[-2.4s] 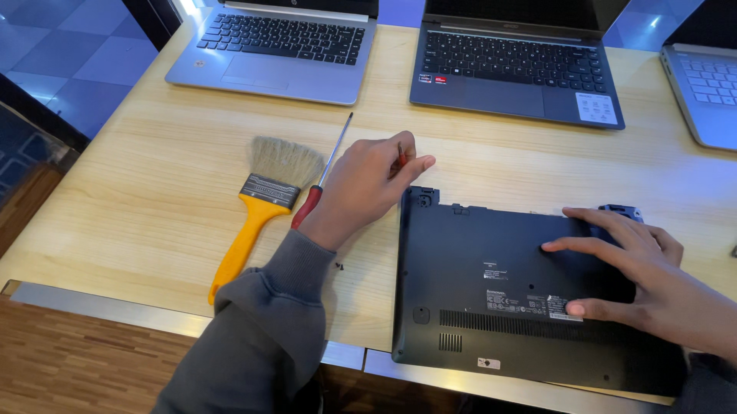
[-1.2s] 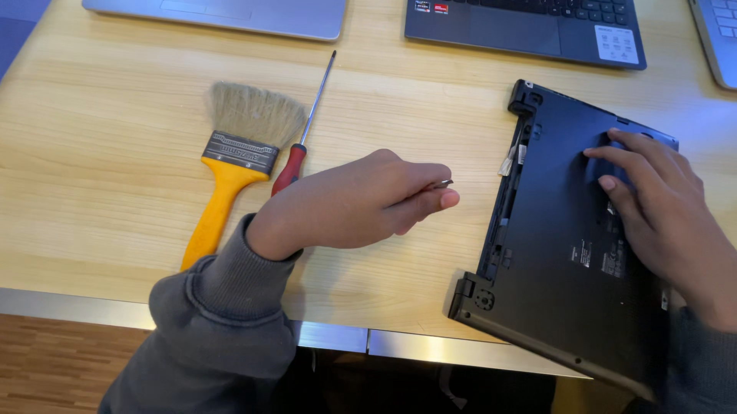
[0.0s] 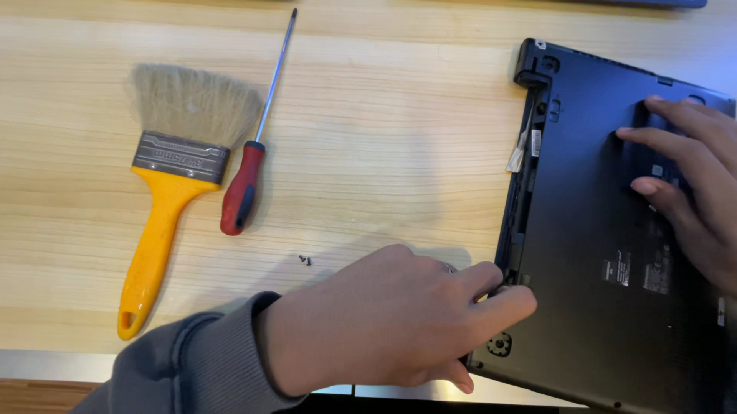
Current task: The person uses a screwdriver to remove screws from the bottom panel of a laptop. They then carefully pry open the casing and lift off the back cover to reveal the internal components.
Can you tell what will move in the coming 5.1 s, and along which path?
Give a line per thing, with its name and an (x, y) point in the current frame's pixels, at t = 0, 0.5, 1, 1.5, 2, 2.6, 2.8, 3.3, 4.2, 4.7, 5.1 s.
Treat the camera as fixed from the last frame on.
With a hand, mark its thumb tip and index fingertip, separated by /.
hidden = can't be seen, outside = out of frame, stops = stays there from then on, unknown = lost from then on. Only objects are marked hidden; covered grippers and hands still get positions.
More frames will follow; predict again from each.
black laptop: (628, 230) (630, 231) (632, 235) (633, 235) (633, 236) (614, 233) (647, 240) (576, 239) (528, 206) (522, 208) (517, 210)
thin red double-ended screwdriver: hidden hidden hidden hidden hidden hidden hidden hidden (407, 191) (399, 212) (416, 217)
left hand: (463, 386)/(504, 306) (547, 374)/(524, 365) (548, 406)/(545, 386) outside (520, 404)/(484, 391) (475, 320)/(505, 326) (535, 398)/(541, 358) (487, 281)/(484, 251) (448, 205)/(454, 142) (434, 188)/(417, 179) (438, 199)/(426, 160)
right hand: (637, 176)/(629, 123) (650, 178)/(633, 129) (643, 178)/(631, 127) (645, 177)/(631, 130) (647, 178)/(633, 129) (644, 176)/(629, 122) (644, 179)/(628, 118) (647, 185)/(665, 148) (612, 257)/(593, 206) (607, 252)/(598, 208) (597, 278)/(589, 236)

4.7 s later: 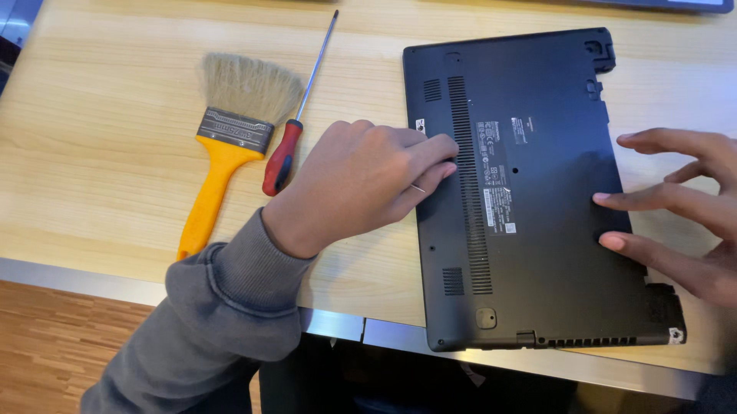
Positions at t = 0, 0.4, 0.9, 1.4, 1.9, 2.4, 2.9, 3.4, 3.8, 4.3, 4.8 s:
black laptop: (527, 190) (523, 192) (551, 202) (575, 202) (573, 202) (588, 212) (592, 218) (584, 211) (586, 208) (603, 234) (601, 240)
thin red double-ended screwdriver: (415, 186) (429, 192) (433, 190) (427, 197) (436, 189) hidden hidden hidden hidden hidden hidden
left hand: (446, 165)/(432, 158) (449, 176)/(442, 143) (474, 230)/(487, 157) (471, 241)/(470, 174) (455, 196)/(472, 205) (495, 390)/(508, 378) (512, 404)/(508, 386) outside/(492, 392) (563, 413)/(494, 386) outside/(485, 373) outside/(522, 402)
right hand: (610, 239)/(603, 197) (597, 261)/(593, 222) (574, 261)/(548, 200) (578, 262)/(574, 197) (581, 263)/(579, 193) (585, 263)/(574, 190) (585, 262)/(573, 192) (585, 264)/(573, 190) (588, 264)/(577, 190) (486, 387)/(496, 378) (487, 387)/(466, 370)

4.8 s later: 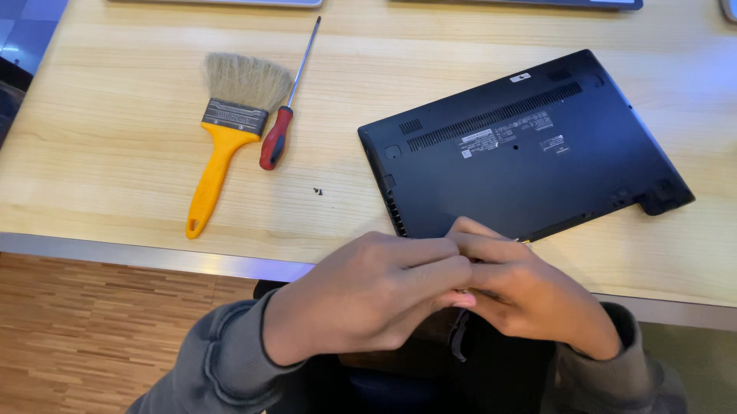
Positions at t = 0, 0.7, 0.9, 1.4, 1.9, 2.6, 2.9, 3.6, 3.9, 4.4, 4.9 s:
black laptop: (518, 168) (521, 167) (521, 166) (531, 158) (537, 157) (532, 165) (526, 165) (529, 168) stops
left hand: (465, 296)/(466, 290) (450, 291)/(460, 281) (443, 306)/(429, 303) (434, 284)/(446, 285) (458, 311)/(474, 288) (443, 275)/(448, 273) (480, 289)/(448, 269) (451, 284)/(454, 281) (463, 284)/(424, 270) (460, 280)/(435, 270) (464, 294)/(440, 277)
right hand: (447, 296)/(434, 292) (440, 278)/(415, 277) (430, 311)/(420, 293) (434, 287)/(425, 284) (452, 277)/(439, 293) (442, 287)/(438, 281) (452, 293)/(427, 265) (449, 283)/(433, 285) (442, 294)/(431, 264) (467, 288)/(432, 262) (479, 289)/(433, 262)

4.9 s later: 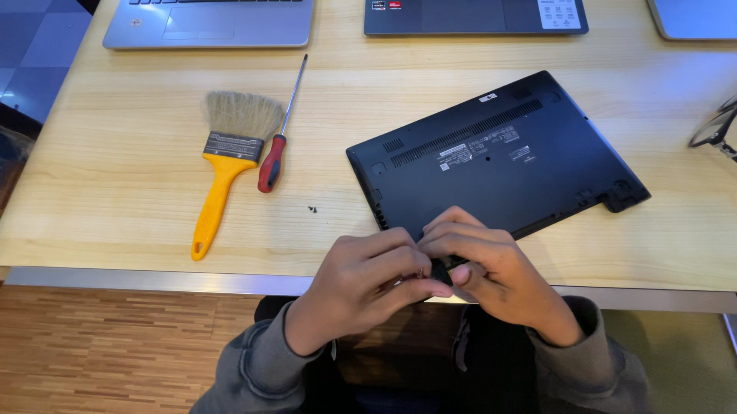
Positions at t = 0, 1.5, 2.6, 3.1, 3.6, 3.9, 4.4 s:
thin red double-ended screwdriver: hidden hidden hidden (381, 264) (291, 210) (289, 207) (300, 198)
left hand: (444, 288)/(424, 276) (439, 279)/(423, 278) (454, 277)/(415, 281) (392, 234)/(343, 264) (285, 209)/(262, 230) (287, 207)/(275, 218) (299, 203)/(295, 204)
right hand: (455, 281)/(417, 264) (431, 286)/(418, 282) (438, 273)/(421, 255) (433, 263)/(412, 257) (406, 304)/(400, 279) (400, 296)/(407, 280) (409, 300)/(399, 276)

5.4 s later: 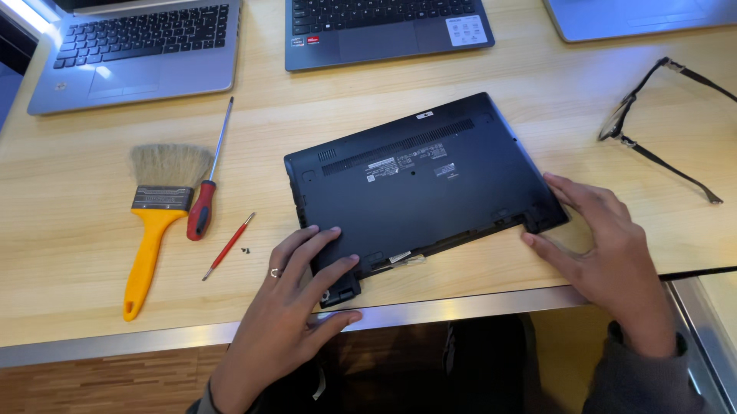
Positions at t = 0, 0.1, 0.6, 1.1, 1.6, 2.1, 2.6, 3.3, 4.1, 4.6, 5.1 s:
black laptop: (417, 192) (417, 192) (422, 271) (422, 275) (414, 287) (406, 288) (396, 286) (415, 284) (409, 165) (413, 179) (412, 176)
left hand: (360, 312)/(356, 260) (355, 305)/(352, 262) (321, 368)/(335, 344) (315, 384)/(327, 337) (307, 394)/(309, 347) (284, 395)/(291, 334) (268, 396)/(276, 333) (298, 378)/(304, 338) (272, 84)/(272, 80) (309, 118)/(298, 111) (311, 118)/(301, 108)
right hand: (529, 238)/(547, 180) (529, 243)/(547, 184) (561, 373)/(556, 299) (566, 343)/(570, 304) (551, 338)/(562, 328) (524, 385)/(574, 335) (543, 383)/(565, 339) (556, 379)/(566, 345) (549, 40)/(540, 26) (469, 94)/(473, 95) (470, 87)/(468, 92)

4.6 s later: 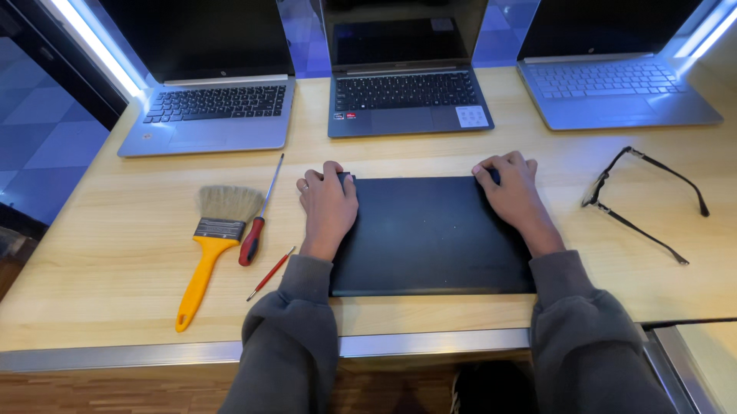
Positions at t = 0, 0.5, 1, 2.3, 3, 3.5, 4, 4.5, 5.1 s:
black laptop: (428, 233) (428, 231) (427, 236) (426, 240) (430, 240) (433, 243) (426, 243) (450, 229) (383, 151)
left hand: (347, 179)/(339, 173) (349, 179)/(341, 171) (348, 178)/(342, 170) (351, 185)/(346, 176) (355, 191)/(346, 177) (373, 198)/(360, 181) (453, 311)/(466, 264) (450, 273)/(473, 234) (349, 246)/(356, 187)
right hand: (476, 169)/(479, 170) (477, 164)/(475, 167) (482, 163)/(479, 167) (483, 168)/(480, 170) (488, 169)/(498, 173) (480, 171)/(489, 174) (492, 171)/(503, 182) (553, 138)/(546, 144) (496, 154)/(487, 147)

